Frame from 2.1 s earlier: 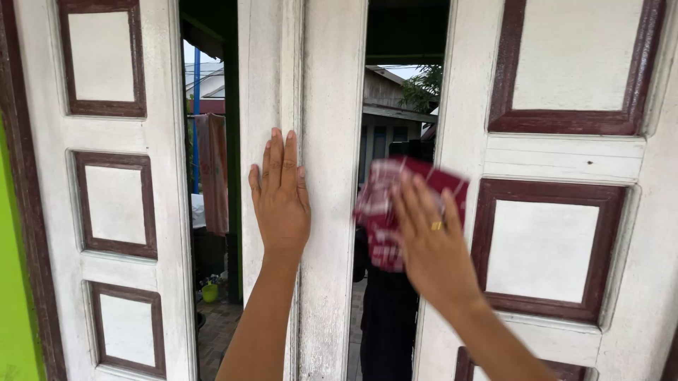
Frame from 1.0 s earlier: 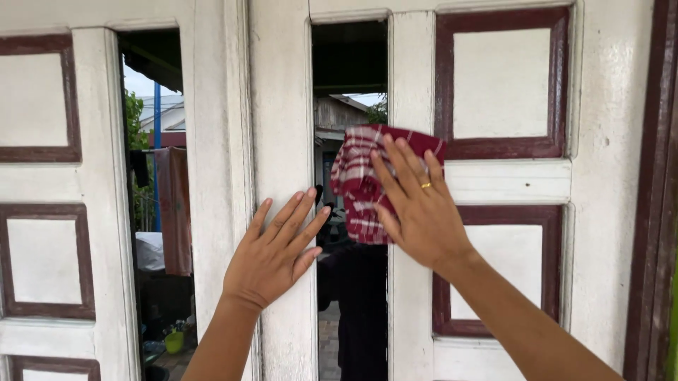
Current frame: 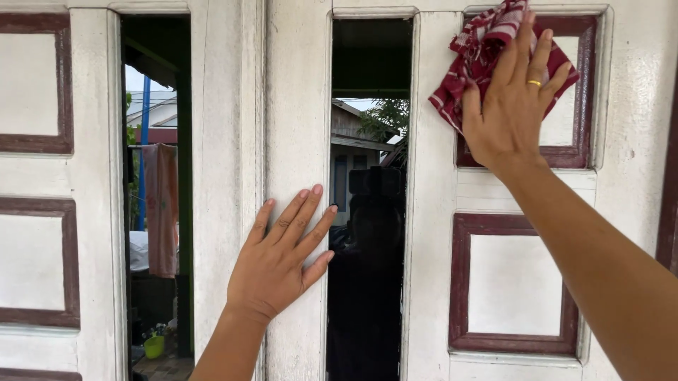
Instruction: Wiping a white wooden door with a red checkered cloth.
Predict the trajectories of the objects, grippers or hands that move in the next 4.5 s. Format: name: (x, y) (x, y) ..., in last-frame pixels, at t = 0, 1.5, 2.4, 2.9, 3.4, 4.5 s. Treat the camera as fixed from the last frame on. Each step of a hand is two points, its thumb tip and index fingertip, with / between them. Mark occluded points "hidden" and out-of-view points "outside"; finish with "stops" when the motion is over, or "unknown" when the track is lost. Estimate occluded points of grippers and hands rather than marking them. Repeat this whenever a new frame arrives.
red checkered cloth: (498, 69) (599, 74) (641, 20) (637, 11) (640, 41) (643, 237)
left hand: (335, 255)/(335, 206) (324, 252)/(324, 203) (495, 190)/(475, 144) (500, 183)/(475, 144) (514, 177)/(486, 140) (510, 185)/(483, 142)
right hand: (467, 86)/(508, 45) (549, 91)/(590, 42) (585, 48)/outside (593, 21)/outside (610, 48)/outside (589, 260)/(617, 205)

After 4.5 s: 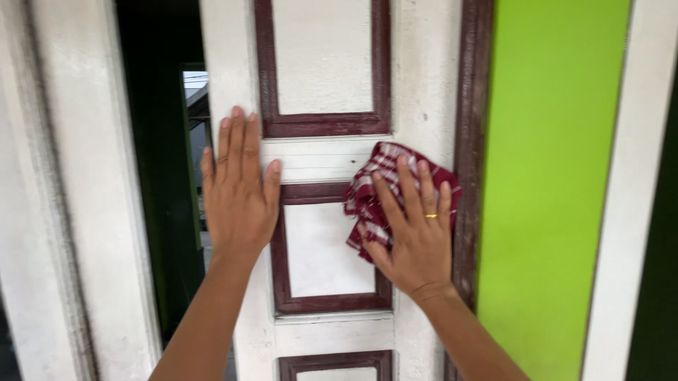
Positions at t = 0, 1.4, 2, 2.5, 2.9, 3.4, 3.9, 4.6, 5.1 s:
red checkered cloth: (400, 199) (405, 257) (409, 221) (402, 229) (401, 296) (353, 185) (347, 259) (303, 190) (384, 164)
left hand: (278, 159)/(252, 117) (289, 235)/(256, 197) (294, 265)/(266, 227) (292, 266)/(266, 227) (290, 265)/(266, 228) (288, 268)/(264, 230) (273, 283)/(259, 233) stops
right hand: (362, 224)/(379, 171) (368, 281)/(388, 231) (368, 237)/(393, 189) (361, 249)/(386, 200) (365, 320)/(384, 269) (308, 212)/(333, 155) (323, 304)/(314, 242) (272, 234)/(264, 170) (342, 177)/(372, 130)

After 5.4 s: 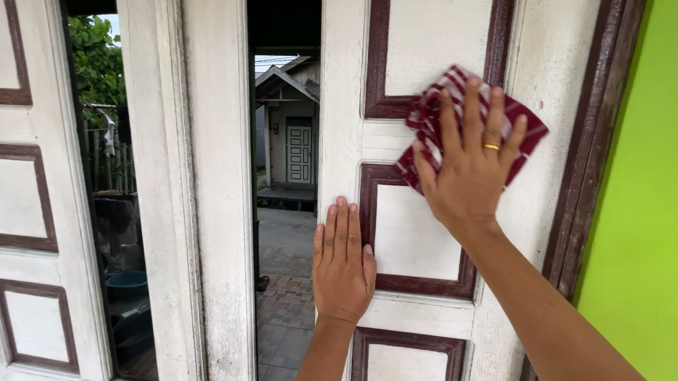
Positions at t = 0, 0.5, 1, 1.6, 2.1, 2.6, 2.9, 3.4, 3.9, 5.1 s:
red checkered cloth: (466, 131) (434, 99) (442, 36) (486, 57) (479, 33) (441, 27) (501, 29) (508, 5) outside (323, 31)
left hand: (362, 245)/(351, 207) (366, 248)/(352, 209) (364, 248)/(350, 211) (360, 219)/(356, 188) (360, 168)/(348, 127) (357, 170)/(347, 129) (356, 172)/(346, 130) (355, 174)/(344, 132) (352, 171)/(341, 130) (323, 166)/(310, 130)
right hand: (415, 138)/(448, 94) (394, 129)/(405, 65) (388, 49)/outside (432, 74)/(477, 24) (435, 36)/outside (401, 53)/outside (459, 46)/outside (464, 13)/outside (356, 12)/outside (289, 55)/outside

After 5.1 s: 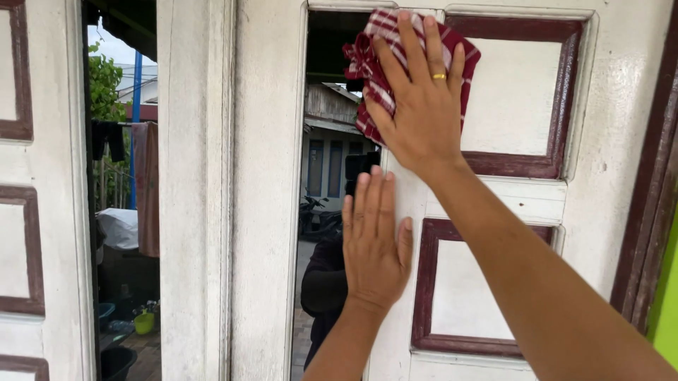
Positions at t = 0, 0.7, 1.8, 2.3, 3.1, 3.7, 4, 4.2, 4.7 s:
red checkered cloth: (409, 74) (400, 237) (399, 156) (402, 53) (291, 11) (272, 97) (262, 174) (263, 214) (264, 302)
left hand: (404, 218)/(387, 177) (308, 234)/(290, 194) (300, 234)/(282, 194) (276, 215)/(269, 173) (244, 191)/(233, 148) (219, 205)/(211, 162) (207, 222)/(200, 184) (206, 250)/(203, 214) (205, 318)/(200, 280)
right hand: (366, 95)/(382, 40) (356, 254)/(374, 204) (348, 184)/(374, 114) (357, 62)/(392, 3) (247, 16)/outside (231, 102)/(257, 64) (229, 183)/(247, 141) (229, 225)/(246, 183) (228, 315)/(249, 273)

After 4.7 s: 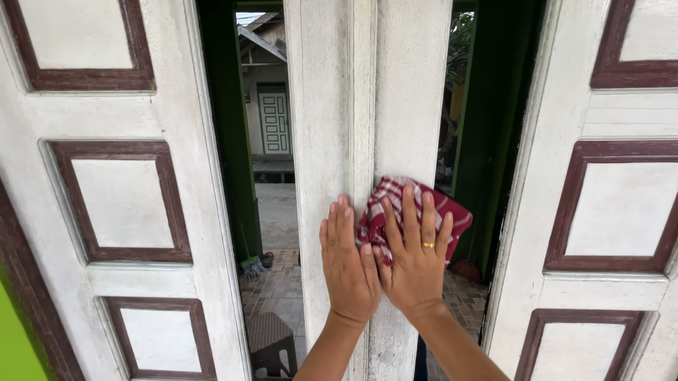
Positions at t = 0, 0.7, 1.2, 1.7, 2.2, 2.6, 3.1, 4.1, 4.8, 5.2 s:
red checkered cloth: (411, 224) (393, 293) (395, 295) (401, 219) (419, 83) (422, 84) (418, 80) outside outside outside
left hand: (364, 243)/(349, 208) (364, 303)/(336, 261) (366, 313)/(335, 264) (370, 309)/(342, 264) (371, 301)/(350, 265) (375, 255)/(356, 225) (382, 174)/(354, 128) (376, 178)/(355, 134) (376, 174)/(357, 130) (396, 161)/(381, 118)
right hand: (375, 239)/(388, 199) (366, 306)/(373, 274) (368, 307)/(369, 272) (364, 233)/(377, 192) (376, 97)/(398, 62) (377, 99)/(398, 59) (379, 95)/(395, 62) outside outside outside

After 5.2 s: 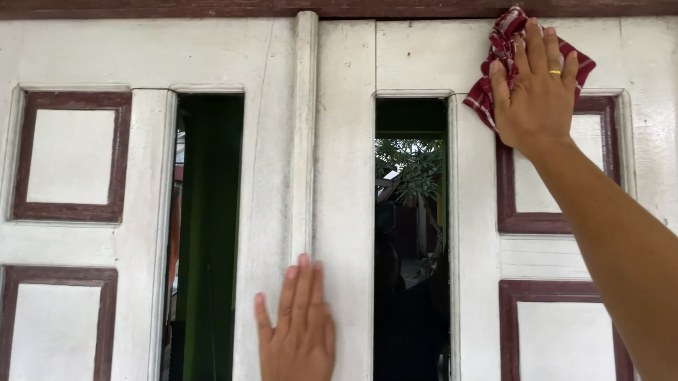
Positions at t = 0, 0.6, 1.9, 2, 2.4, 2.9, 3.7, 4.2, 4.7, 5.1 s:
red checkered cloth: (525, 72) (443, 75) (672, 107) (677, 121) outside outside outside outside outside outside
left hand: (326, 305)/(308, 263) (390, 245)/(371, 202) (398, 260)/(381, 217) (400, 265)/(380, 221) (403, 280)/(380, 236) (406, 283)/(388, 238) (450, 281)/(421, 239) (564, 307)/(541, 256) (573, 319)/(549, 268) (567, 341)/(544, 290)
right hand: (494, 65)/(517, 34) (407, 80)/(422, 40) (637, 110)/(661, 68) (639, 125)/(662, 82) (647, 200)/(660, 157) (647, 110)/(667, 69) outside outside outside outside

